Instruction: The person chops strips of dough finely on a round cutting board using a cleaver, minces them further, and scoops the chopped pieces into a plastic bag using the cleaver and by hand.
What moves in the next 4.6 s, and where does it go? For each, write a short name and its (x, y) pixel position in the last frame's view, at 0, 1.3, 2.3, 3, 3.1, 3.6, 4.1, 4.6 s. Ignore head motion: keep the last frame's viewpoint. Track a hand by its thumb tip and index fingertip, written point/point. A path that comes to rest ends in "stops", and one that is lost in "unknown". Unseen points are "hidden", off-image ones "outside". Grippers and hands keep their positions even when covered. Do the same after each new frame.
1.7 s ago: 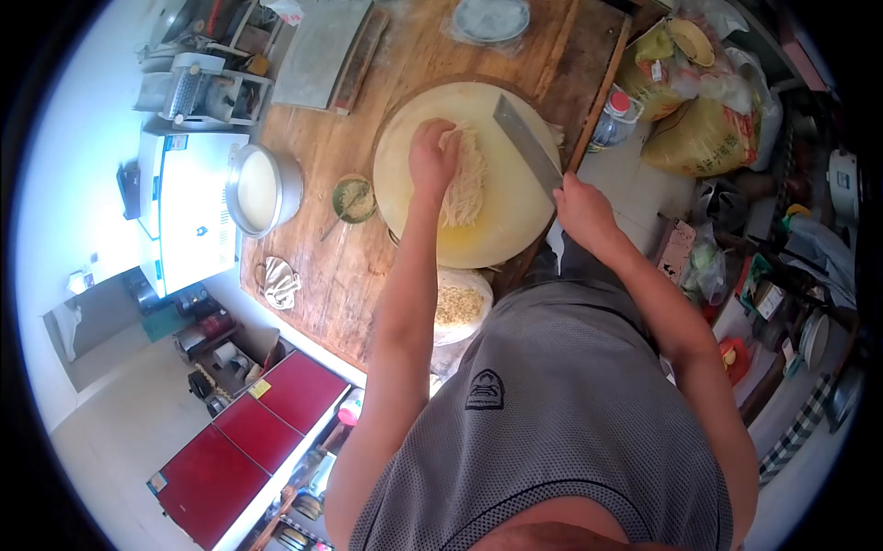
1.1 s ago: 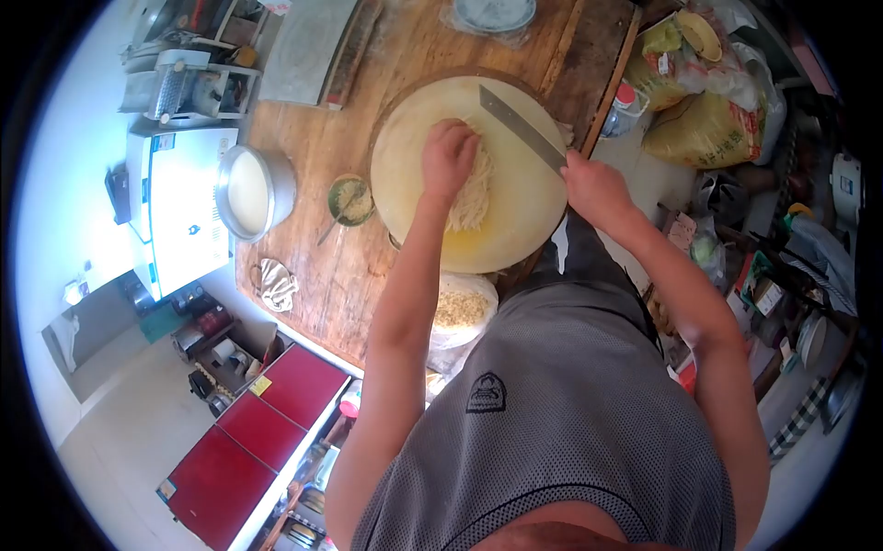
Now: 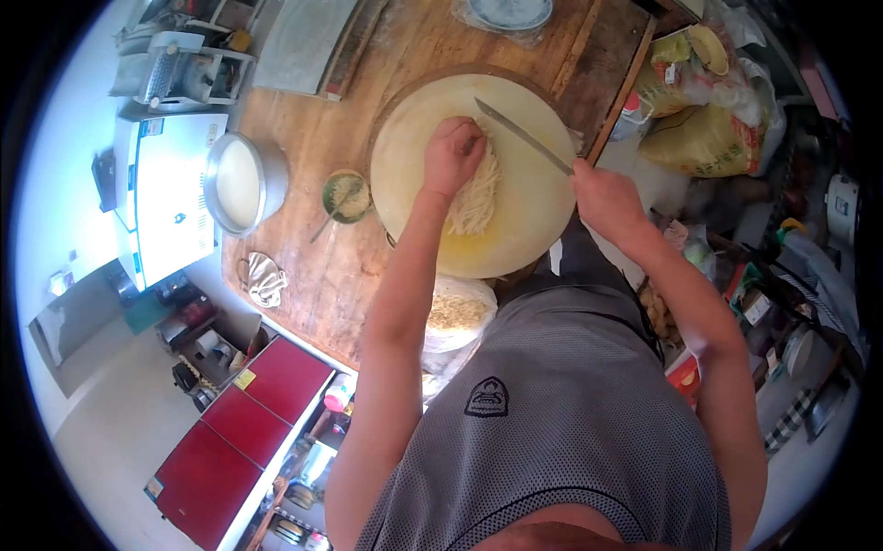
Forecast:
steel cleaver: (524, 136) (507, 138) (508, 139) (519, 140) (514, 139) (492, 133) (482, 128) (496, 136)
right hand: (580, 185)/(582, 180) (564, 187)/(564, 181) (564, 183)/(565, 181) (574, 186)/(580, 185) (572, 184)/(578, 183) (547, 171)/(549, 165) (544, 169)/(546, 166) (554, 180)/(557, 176)

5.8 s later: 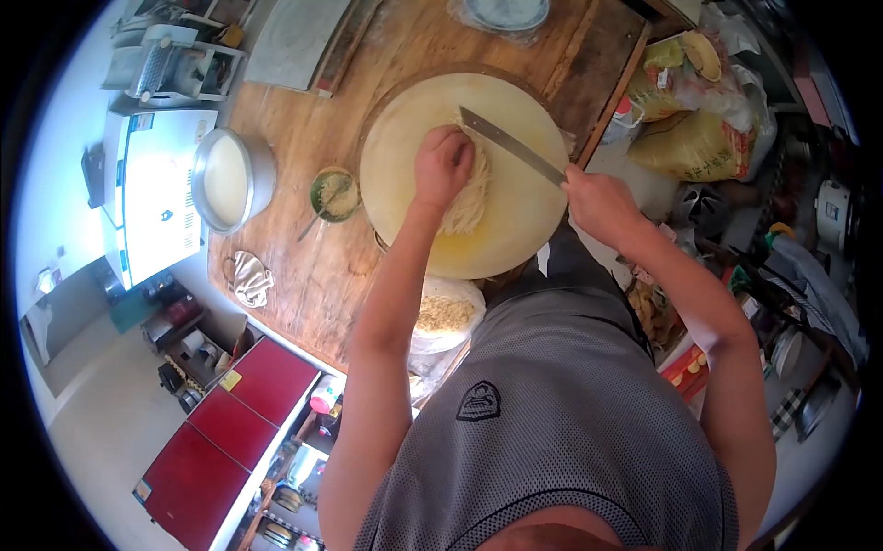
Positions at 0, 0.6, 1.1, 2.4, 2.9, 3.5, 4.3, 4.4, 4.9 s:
steel cleaver: (512, 145) (508, 149) (456, 113) (509, 136) (498, 139) (466, 133) (502, 154) (509, 156) (465, 135)
left hand: (468, 146)/(468, 142) (468, 147)/(468, 143) (468, 145)/(467, 141) (435, 146)/(433, 140) (464, 154)/(462, 146) stops
right hand: (573, 192)/(576, 188) (567, 193)/(570, 190) (506, 154)/(521, 155) (558, 187)/(570, 188) (553, 182)/(565, 182) (522, 166)/(527, 165) (549, 188)/(560, 185) (558, 190)/(569, 188) (521, 172)/(533, 170)

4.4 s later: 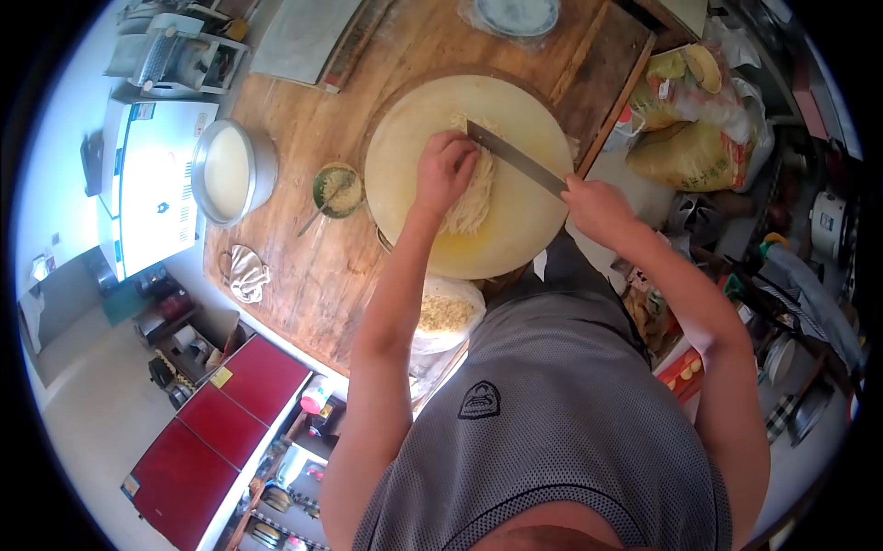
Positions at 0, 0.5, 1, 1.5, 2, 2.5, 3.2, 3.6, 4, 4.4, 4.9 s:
steel cleaver: (516, 158) (474, 137) (493, 149) (506, 153) (512, 159) (466, 135) (487, 150) (508, 162) (462, 137) (506, 155) (488, 157)
right hand: (563, 194)/(573, 192) (527, 174)/(539, 173) (553, 193)/(556, 189) (561, 193)/(570, 191) (569, 199)/(573, 197) (528, 174)/(526, 170) (540, 192)/(550, 190) (565, 200)/(566, 196) (525, 179)/(523, 173) (562, 200)/(571, 196) (544, 193)/(548, 189)

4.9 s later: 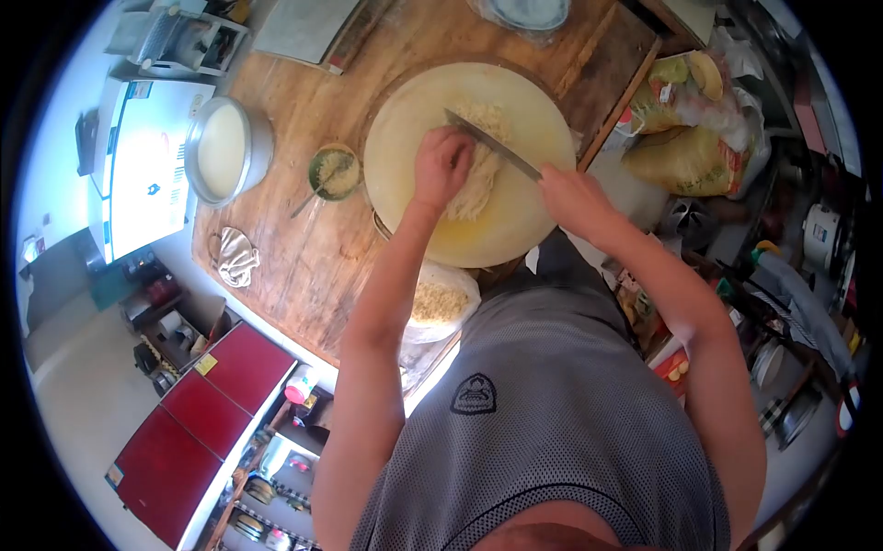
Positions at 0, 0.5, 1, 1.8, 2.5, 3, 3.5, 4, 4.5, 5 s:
steel cleaver: (493, 145) (470, 130) (494, 149) (513, 158) (469, 134) (496, 154) (509, 163) (460, 135) (496, 160) (504, 165)
right hand: (547, 183)/(550, 179) (521, 172)/(530, 168) (544, 194)/(553, 192) (559, 198)/(570, 199) (527, 178)/(528, 175) (552, 203)/(553, 200) (564, 206)/(567, 203) (519, 179)/(519, 174) (548, 208)/(558, 206) (559, 208)/(561, 205)

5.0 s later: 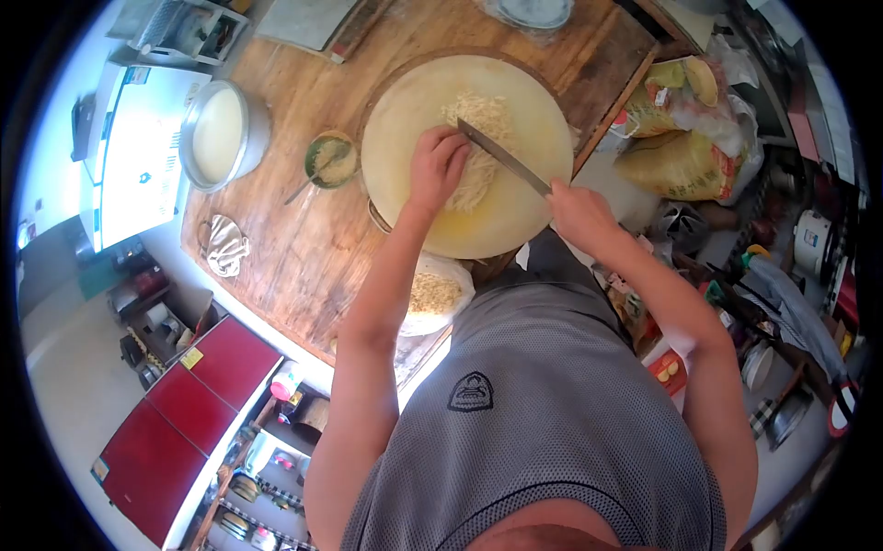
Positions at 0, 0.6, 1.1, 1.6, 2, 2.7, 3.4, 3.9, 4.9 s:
steel cleaver: (504, 156) (472, 138) (471, 139) (500, 152) (459, 134) (454, 135) (476, 151) (497, 162) (469, 151)
right hand: (557, 200)/(559, 197) (526, 181)/(525, 173) (530, 186)/(529, 179) (561, 203)/(565, 200) (518, 180)/(518, 175) (513, 179)/(512, 171) (532, 198)/(534, 192) (554, 211)/(557, 205) (528, 198)/(527, 191)

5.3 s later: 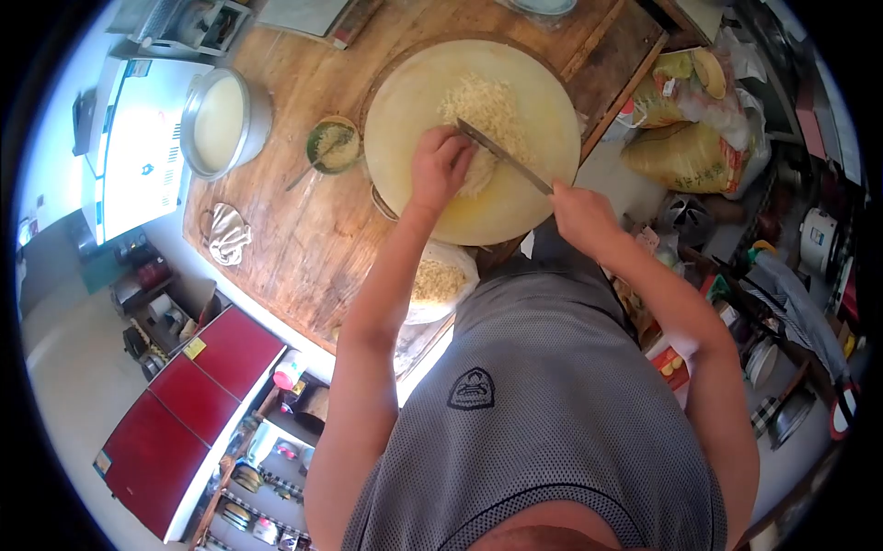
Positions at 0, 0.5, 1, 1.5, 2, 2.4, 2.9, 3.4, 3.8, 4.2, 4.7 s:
steel cleaver: (504, 156) (466, 130) (491, 150) (507, 161) (472, 141) (493, 156) (505, 163) (467, 140) (488, 159) (488, 158) (461, 143)
right hand: (559, 202)/(560, 198) (526, 181)/(525, 174) (547, 204)/(548, 198) (561, 205)/(568, 203) (533, 188)/(528, 179) (553, 209)/(551, 202) (561, 209)/(563, 205) (528, 188)/(527, 181) (546, 210)/(545, 203) (543, 205)/(543, 200) (519, 194)/(518, 186)

